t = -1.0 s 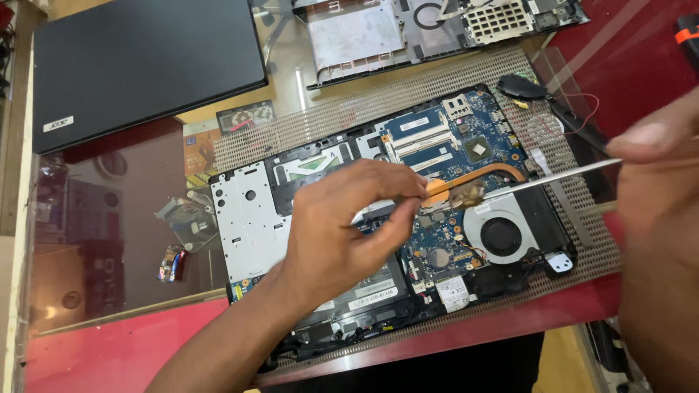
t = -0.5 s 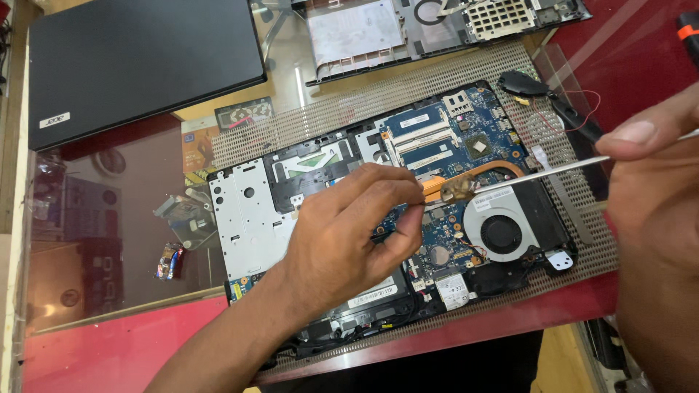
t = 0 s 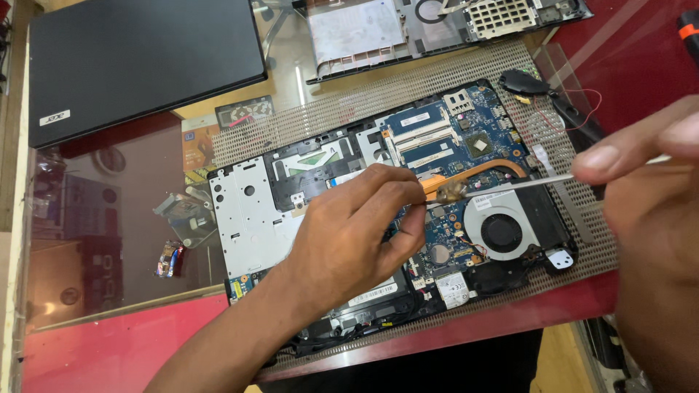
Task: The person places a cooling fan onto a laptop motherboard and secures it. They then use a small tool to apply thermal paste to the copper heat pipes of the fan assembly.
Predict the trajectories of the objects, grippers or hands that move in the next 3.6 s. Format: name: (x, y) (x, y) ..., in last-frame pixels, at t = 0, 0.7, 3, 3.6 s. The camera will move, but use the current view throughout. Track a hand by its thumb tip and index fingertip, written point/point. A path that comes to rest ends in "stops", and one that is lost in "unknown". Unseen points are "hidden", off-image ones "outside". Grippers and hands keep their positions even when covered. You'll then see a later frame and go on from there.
long black-handled screwdriver with magnet on shaft: (563, 133) (525, 69) (418, 140) (427, 132)
left hand: (420, 202)/(420, 194) (493, 109)/(482, 35) unknown

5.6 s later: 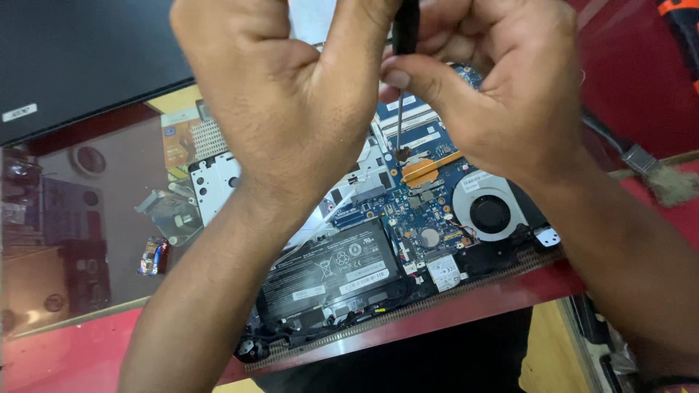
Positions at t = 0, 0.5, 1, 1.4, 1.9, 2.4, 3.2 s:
long black-handled screwdriver with magnet on shaft: (403, 60) (567, 48) (633, 56) (611, 79) (618, 95) (621, 92) (615, 107)
right hand: (375, 72)/(405, 44) (606, 29)/outside outside outside outside/(694, 38) outside outside/(665, 66)

